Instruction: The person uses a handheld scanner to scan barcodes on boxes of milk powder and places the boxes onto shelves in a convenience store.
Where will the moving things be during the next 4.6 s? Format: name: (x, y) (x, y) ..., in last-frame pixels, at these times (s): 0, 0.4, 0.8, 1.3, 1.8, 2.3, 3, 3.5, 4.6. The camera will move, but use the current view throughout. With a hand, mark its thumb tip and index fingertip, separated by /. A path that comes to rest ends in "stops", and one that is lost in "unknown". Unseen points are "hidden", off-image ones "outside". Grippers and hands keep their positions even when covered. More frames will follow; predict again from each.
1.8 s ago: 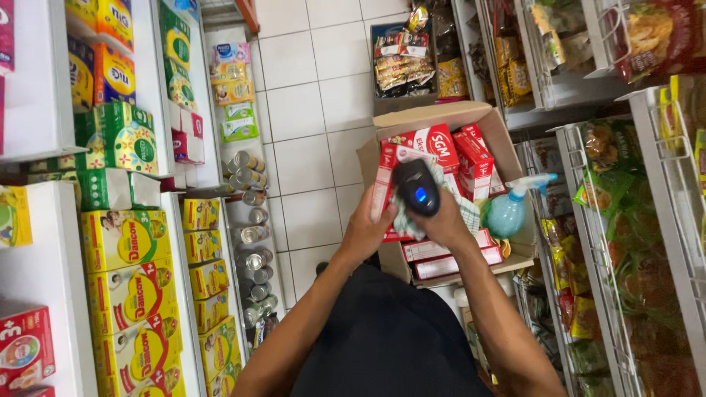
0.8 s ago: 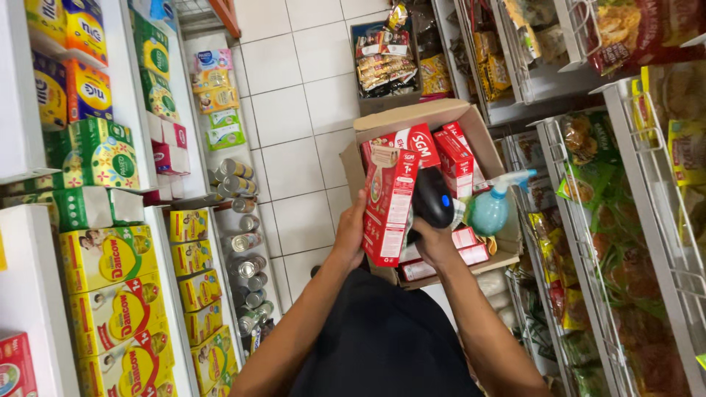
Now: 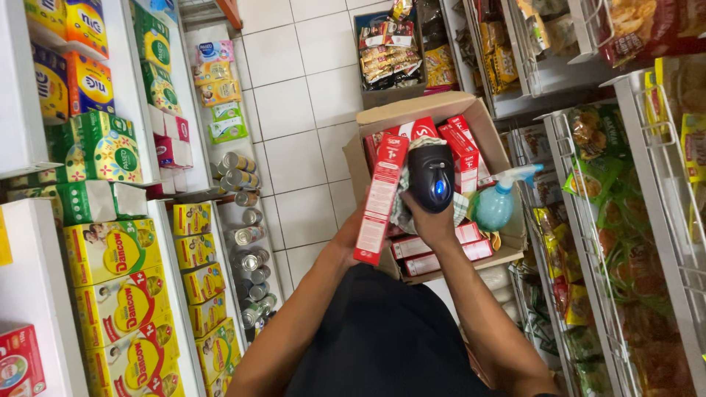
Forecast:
black handheld barcode scanner: (431, 178) (436, 179) (428, 189) (407, 183) (467, 185) (461, 177) (283, 237) (231, 309) (184, 359)
green and white checked cloth: (410, 193) (390, 198) (398, 179) (375, 172) (426, 181) (422, 178) (417, 188) (417, 188) hidden
red SGM Eksplor 1+ milk box: (381, 198) (348, 212) (366, 196) (386, 223) (365, 176) (365, 181) (237, 288) (238, 342) outside
left hand: (369, 194)/(394, 198) (348, 195)/(373, 194) (343, 190)/(370, 193) (374, 213)/(369, 194) (344, 190)/(342, 177) (341, 196)/(346, 185) (245, 310)/(217, 303) (239, 348)/(251, 319) outside
right hand: (398, 196)/(409, 181) (415, 196)/(418, 189) (397, 209)/(407, 196) (393, 202)/(409, 177) (447, 202)/(467, 192) (432, 196)/(443, 184) (274, 282)/(266, 260) (246, 354)/(236, 328) (211, 391)/(200, 368)

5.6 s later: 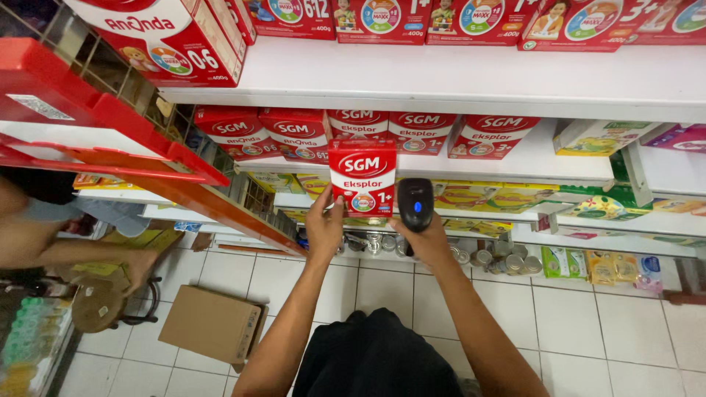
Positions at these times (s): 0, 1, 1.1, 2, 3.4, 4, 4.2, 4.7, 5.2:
black handheld barcode scanner: (416, 204) (445, 206) (455, 198) (458, 168) (499, 256) outside outside outside (522, 394)
green and white checked cloth: outside outside outside outside outside outside outside outside (539, 371)
red SGM Eksplor 1+ milk box: (363, 179) (406, 173) (417, 163) (421, 139) (440, 111) stops
red SGM Eksplor 1+ milk box: outside outside outside outside outside outside outside outside (607, 383)
left hand: (340, 200)/(332, 183) (384, 201)/(369, 177) (392, 193)/(379, 166) (401, 180)/(387, 146) (451, 208)/(455, 207) (524, 370)/(538, 378) (524, 375)/(542, 383) (517, 381)/(524, 386) (539, 359)/(578, 381)
right hand: (391, 224)/(398, 208) (417, 223)/(427, 218) (424, 211)/(436, 205) (428, 176)/(438, 177) (470, 247)/(481, 239) outside (500, 386)/(509, 395) outside (505, 370)/(510, 388)

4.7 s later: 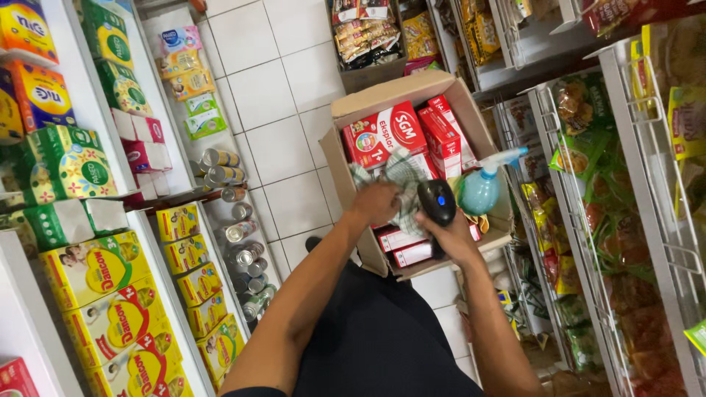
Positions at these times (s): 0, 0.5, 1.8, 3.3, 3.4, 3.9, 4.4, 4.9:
black handheld barcode scanner: (437, 201) (405, 203) (458, 161) (430, 179) (432, 180) (434, 183) (457, 187) (461, 168)
green and white checked cloth: (402, 185) (383, 209) (421, 173) (386, 183) (394, 188) (499, 207) stops
red SGM Eksplor 1+ milk box: (385, 135) (376, 136) (375, 186) (341, 166) (347, 166) (363, 173) (390, 187) (407, 205)
left hand: (396, 201)/(397, 190) (370, 176)/(379, 144) (348, 190)/(349, 164) (318, 170)/(349, 165) (324, 169)/(353, 165) (334, 176)/(349, 157) (360, 182)/(360, 168) (375, 204)/(366, 190)
right hand: (416, 219)/(419, 215) (390, 224)/(404, 211) (424, 174)/(436, 159) (404, 196)/(417, 184) (407, 193)/(421, 182) (405, 200)/(414, 183) (437, 209)/(436, 191) (445, 190)/(445, 178)

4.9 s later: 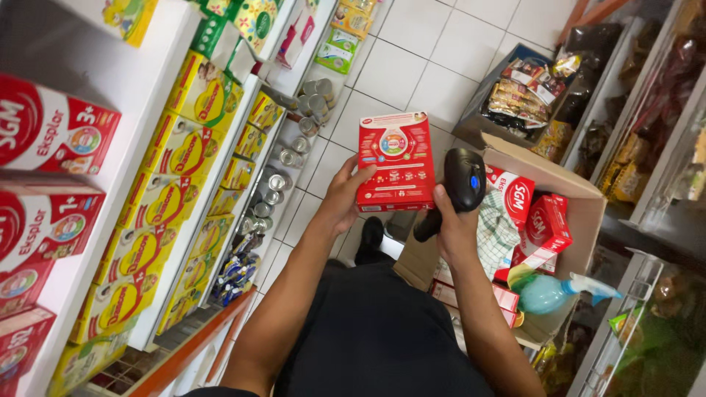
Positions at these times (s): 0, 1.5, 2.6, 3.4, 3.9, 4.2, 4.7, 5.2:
black handheld barcode scanner: (464, 179) (270, 219) (169, 276) (146, 288) (154, 280) (149, 293) (141, 313) (143, 312)
red SGM Eksplor 1+ milk box: (395, 162) (173, 301) (69, 378) (52, 372) (54, 356) (39, 369) (32, 373) (27, 375)
left hand: (371, 167)/(371, 156) (238, 300)/(217, 279) (147, 351)/(110, 362) (109, 354)/(81, 369) (115, 348)/(76, 362) (115, 347)/(73, 366) (120, 341)/(74, 362) (131, 341)/(77, 354)
right hand: (439, 190)/(445, 181) (255, 272)/(245, 225) (176, 314)/(182, 294) (154, 316)/(157, 300) (159, 307)/(158, 286) (159, 317)/(149, 296) (158, 324)/(108, 303) (161, 313)/(107, 304)

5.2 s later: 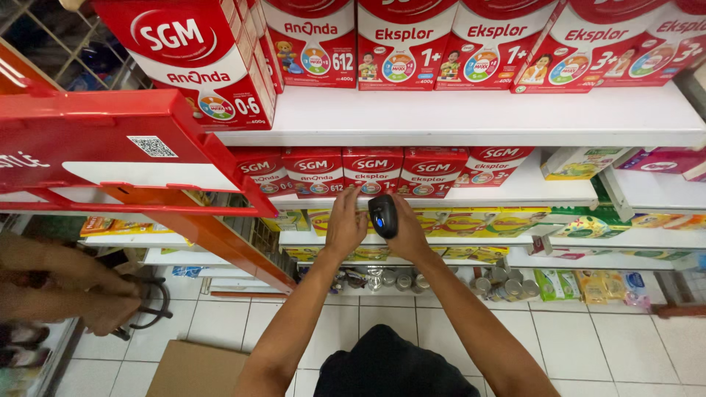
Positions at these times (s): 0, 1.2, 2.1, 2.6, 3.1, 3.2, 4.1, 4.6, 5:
black handheld barcode scanner: (383, 216) outside outside outside outside outside outside outside outside
red SGM Eksplor 1+ milk box: (372, 173) (401, 146) hidden hidden hidden hidden hidden hidden hidden
left hand: (362, 214)/(357, 187) (551, 358)/(552, 358) outside outside outside outside outside outside outside
right hand: (381, 227)/(389, 194) outside outside outside outside outside outside outside outside

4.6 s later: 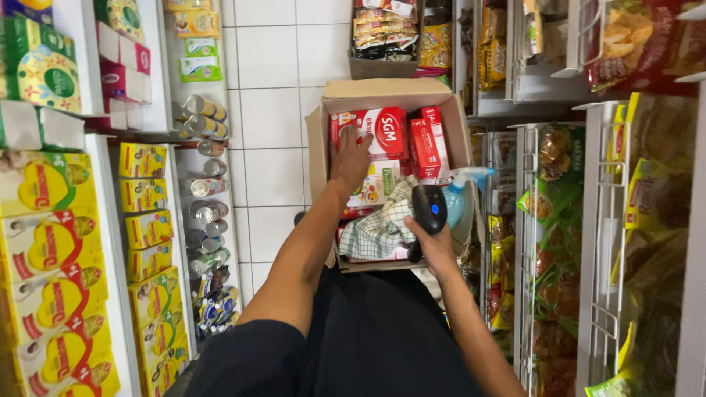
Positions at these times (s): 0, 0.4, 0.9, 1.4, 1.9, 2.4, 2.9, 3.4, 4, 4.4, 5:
black handheld barcode scanner: (430, 207) (439, 205) (444, 201) (378, 193) (420, 191) (424, 195) (405, 189) (414, 181) (411, 182) (372, 234) (386, 218)
green and white checked cloth: (381, 226) (384, 226) (399, 211) (365, 164) (371, 235) (377, 231) (370, 213) stops
white and green Promina pasta box: (375, 183) (378, 186) (379, 193) (332, 180) (328, 188) (354, 197) (322, 214) (306, 182) (315, 175) (308, 144) (310, 144)
left hand: (372, 158)/(370, 135) (385, 201)/(366, 158) (394, 183)/(381, 176) (347, 174)/(340, 156) (309, 162)/(324, 158) (336, 174)/(334, 158) (333, 223)/(338, 185) (275, 172)/(311, 155) (293, 157)/(326, 149) (265, 130)/(320, 106) (273, 139)/(313, 122)
right hand: (408, 221)/(414, 212) (415, 218)/(423, 206) (417, 213)/(430, 203) (370, 205)/(384, 174) (404, 213)/(396, 198) (403, 211)/(388, 190) (387, 203)/(392, 184) (387, 193)/(401, 176) (381, 195)/(384, 183) (348, 254)/(358, 241) (355, 236)/(366, 220)

